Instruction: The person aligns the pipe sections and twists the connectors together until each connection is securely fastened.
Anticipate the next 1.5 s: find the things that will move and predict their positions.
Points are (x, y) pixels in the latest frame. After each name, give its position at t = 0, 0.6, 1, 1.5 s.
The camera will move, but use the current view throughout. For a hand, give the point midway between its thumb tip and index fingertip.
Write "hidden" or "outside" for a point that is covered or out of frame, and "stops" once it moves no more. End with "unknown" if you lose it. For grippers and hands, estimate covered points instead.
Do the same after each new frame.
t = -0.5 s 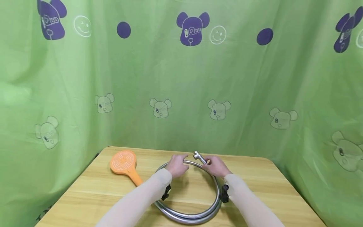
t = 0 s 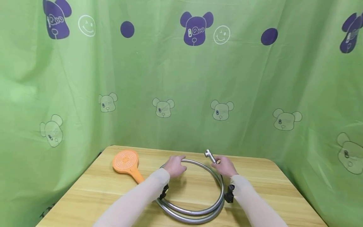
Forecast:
right hand: (220, 163) (226, 166) (229, 169) (230, 172)

